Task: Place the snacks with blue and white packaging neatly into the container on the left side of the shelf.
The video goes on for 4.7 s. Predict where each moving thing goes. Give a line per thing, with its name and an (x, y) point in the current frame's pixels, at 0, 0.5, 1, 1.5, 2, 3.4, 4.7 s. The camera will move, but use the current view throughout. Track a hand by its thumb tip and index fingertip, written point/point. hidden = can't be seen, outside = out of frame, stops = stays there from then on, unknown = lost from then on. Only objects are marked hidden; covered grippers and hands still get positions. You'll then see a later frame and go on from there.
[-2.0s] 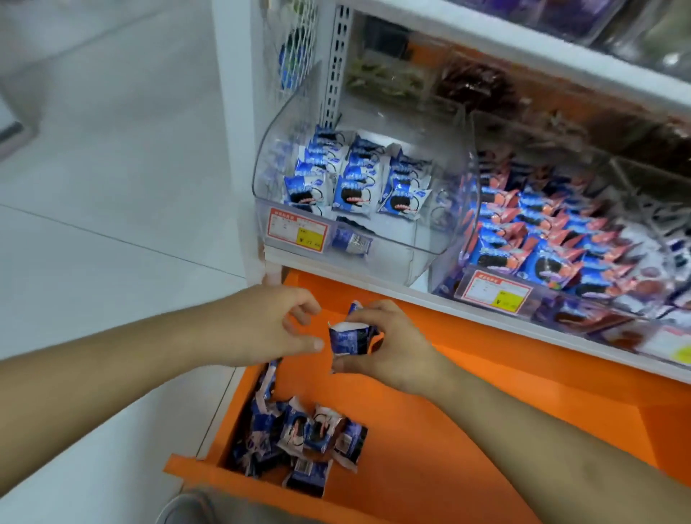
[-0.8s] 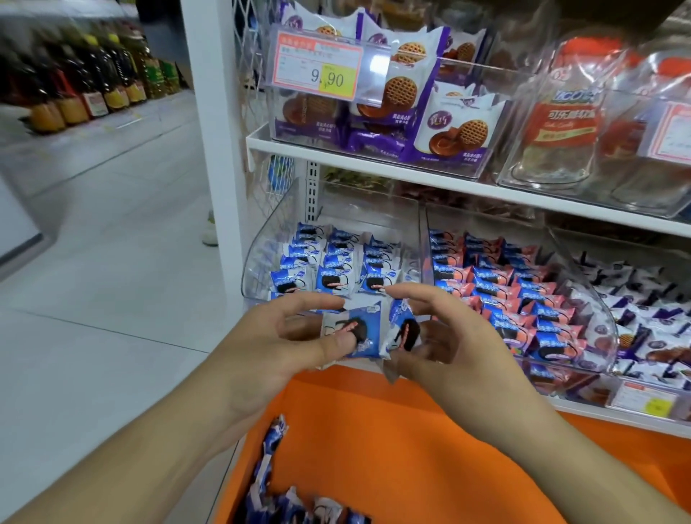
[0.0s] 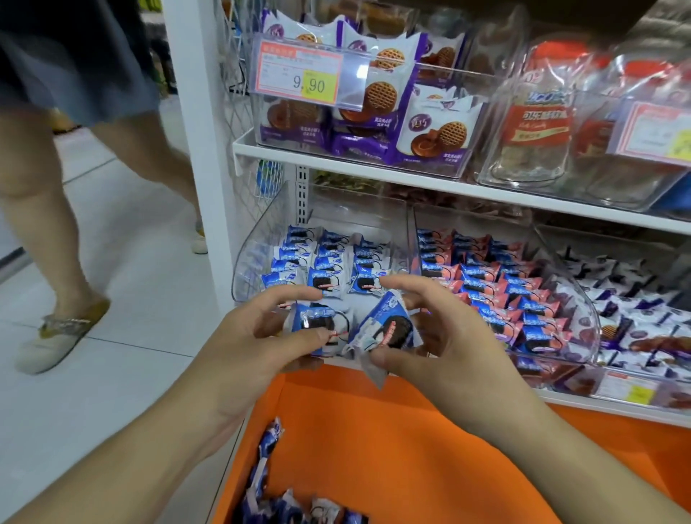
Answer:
blue and white snack packet: (322, 327) (322, 332) (361, 280) (374, 287) hidden (373, 287) (373, 287)
blue and white snack packet: (383, 330) (398, 326) (441, 304) (443, 296) (409, 296) (370, 301) (367, 305)
left hand: (330, 336)/(327, 299) (332, 343)/(326, 312) (367, 288)/(360, 269) (372, 290)/(372, 277) (408, 306)/(415, 278) (327, 321)/(341, 304) (349, 322)/(370, 302)
right hand: (370, 359)/(379, 285) (382, 347)/(401, 306) (431, 321)/(453, 297) (432, 312)/(444, 285) (407, 314)/(422, 294) (408, 316)/(406, 285) (414, 318)/(408, 286)

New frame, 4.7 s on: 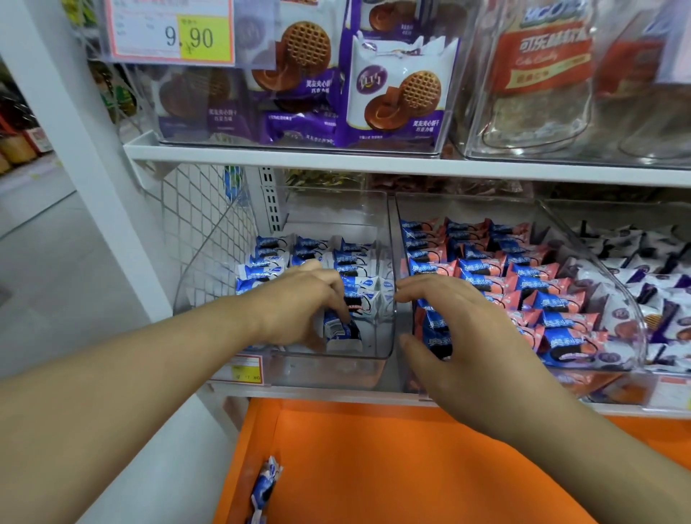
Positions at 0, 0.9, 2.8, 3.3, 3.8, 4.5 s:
blue and white snack packet: hidden hidden outside outside outside (316, 418)
blue and white snack packet: hidden hidden hidden hidden (325, 485) (380, 412)
left hand: (332, 348)/(355, 319) (343, 304)/(351, 287) outside/(247, 463) unknown
right hand: (405, 342)/(394, 301) (408, 343)/(396, 302) outside outside (343, 523)/(315, 475) (353, 393)/(359, 368)

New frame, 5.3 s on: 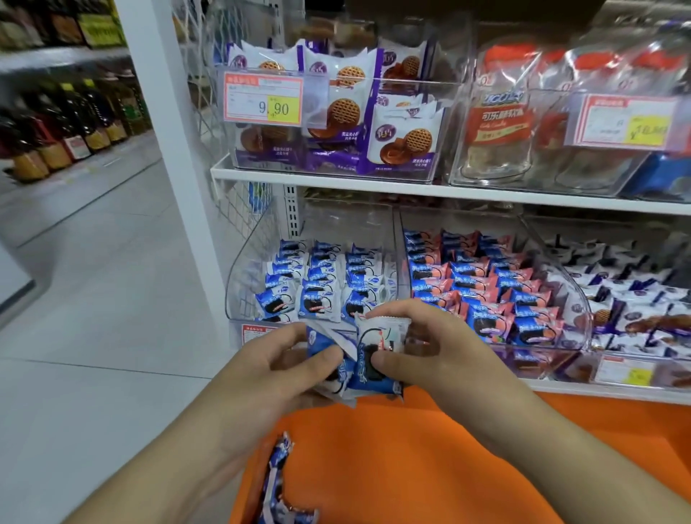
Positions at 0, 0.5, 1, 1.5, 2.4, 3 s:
blue and white snack packet: (329, 357) (346, 307) (365, 314) (365, 319) hidden hidden
blue and white snack packet: (379, 353) (424, 315) (433, 307) (417, 311) (362, 312) (367, 326)
left hand: (339, 355)/(341, 338) (353, 305)/(354, 291) (363, 317)/(360, 307) (364, 305)/(360, 307) (365, 321)/(379, 297) (359, 333)/(365, 313)
right hand: (371, 355)/(369, 319) (417, 310)/(420, 290) (426, 303)/(432, 288) (427, 314)/(420, 289) (420, 293)/(416, 263) (427, 305)/(418, 282)

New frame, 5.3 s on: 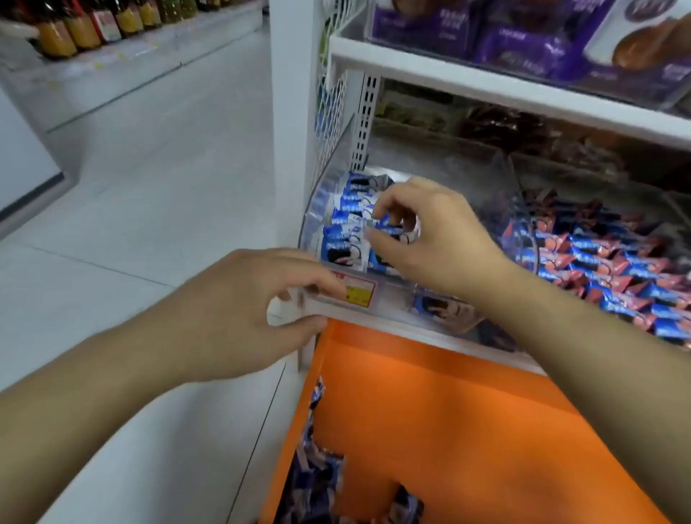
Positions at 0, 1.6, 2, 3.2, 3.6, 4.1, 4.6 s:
blue and white snack packet: hidden (325, 441) (355, 402) (410, 245) (389, 270) hidden hidden
blue and white snack packet: hidden (310, 459) (335, 425) (329, 286) (328, 288) (347, 279) (395, 266)
right hand: (369, 231)/(379, 223) (311, 457)/(316, 437) (350, 405)/(357, 402) (422, 249)/(427, 227) (401, 274)/(396, 259) (367, 280)/(350, 222) (402, 258)/(402, 239)

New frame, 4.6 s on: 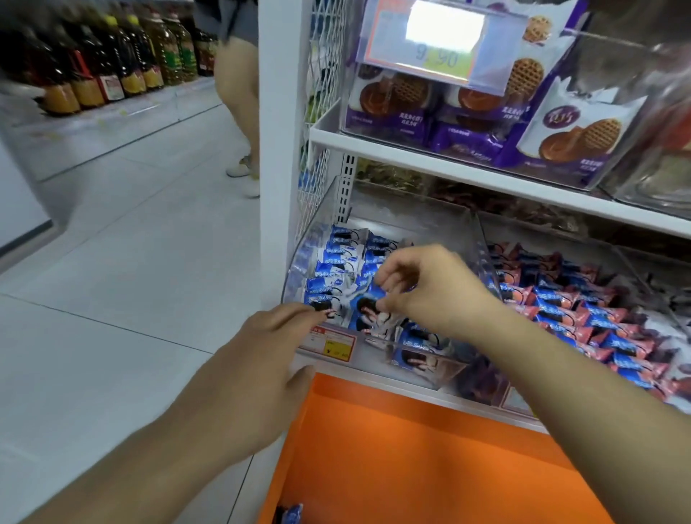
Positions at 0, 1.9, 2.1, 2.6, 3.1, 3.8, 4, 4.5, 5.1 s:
blue and white snack packet: (374, 316) (373, 346) stops
blue and white snack packet: hidden outside outside (446, 485) (446, 364) (438, 378) (428, 388) (428, 338) (318, 304)
blue and white snack packet: hidden outside (358, 471) (399, 402) (391, 380) (366, 375) (358, 374) (279, 346) (260, 332)
blue and white snack packet: hidden outside (355, 509) (408, 454) (400, 430) (374, 423) (365, 426) (284, 392) (266, 373)
left hand: (319, 352)/(333, 293) (297, 508)/(308, 426) (370, 445)/(352, 416) (409, 421)/(407, 393) (418, 388)/(402, 348) (395, 371)/(386, 338) (392, 372)/(383, 336) (314, 346)/(311, 321) (292, 340)/(284, 311)
right hand: (381, 308)/(380, 291) outside/(323, 506) (375, 491)/(372, 455) (431, 441)/(432, 429) (450, 381)/(459, 349) (460, 371)/(454, 339) (441, 400)/(440, 315) (420, 343)/(418, 279) (321, 317)/(316, 296)

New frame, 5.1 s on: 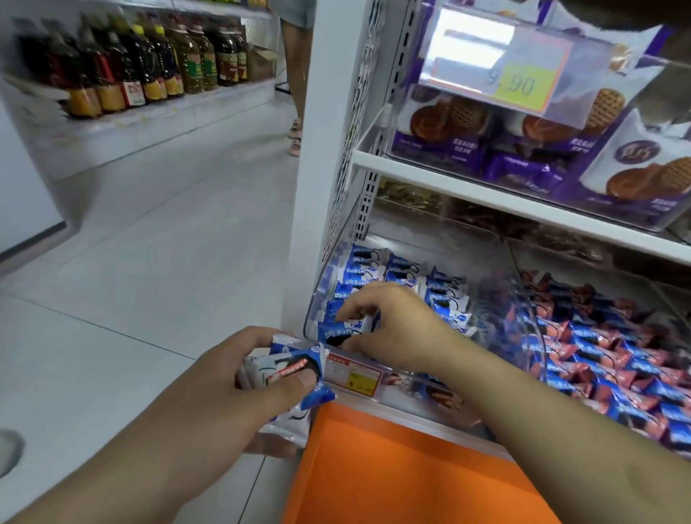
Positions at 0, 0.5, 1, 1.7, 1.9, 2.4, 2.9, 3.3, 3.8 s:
blue and white snack packet: (286, 367) (290, 374) (328, 386) (380, 362) (367, 344) (347, 339) (349, 342) hidden hidden
blue and white snack packet: (292, 416) (300, 419) (346, 428) (334, 424) (332, 412) (292, 387) (303, 372) (368, 359) (436, 327)
left hand: (322, 379)/(312, 344) (322, 380)/(315, 347) (347, 412)/(342, 349) (378, 377)/(375, 356) (365, 367)/(366, 354) (301, 376)/(311, 354) (303, 377)/(304, 349) (374, 355)/(390, 340) (436, 340)/(426, 314)
right hand: (342, 345)/(338, 322) (347, 351)/(353, 328) (365, 356)/(353, 351) (393, 329)/(399, 319) (381, 365)/(390, 312) (354, 354)/(353, 337) (354, 338)/(344, 335) (398, 358)/(387, 335) (446, 344)/(449, 321)

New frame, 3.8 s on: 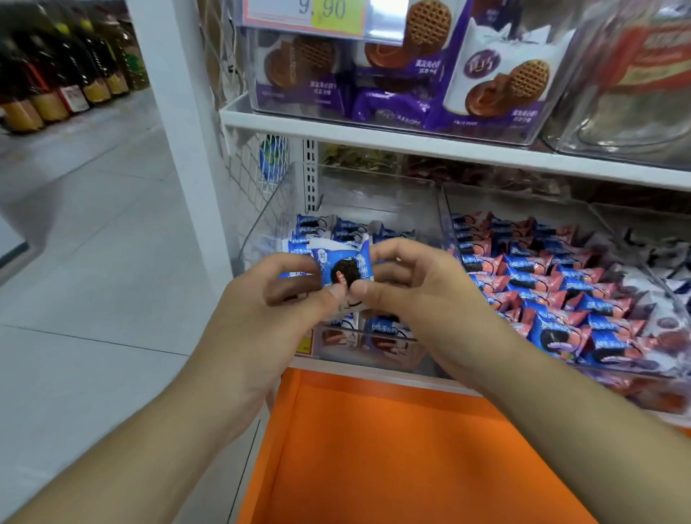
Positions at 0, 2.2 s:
right hand: (356, 290)/(359, 268) outside

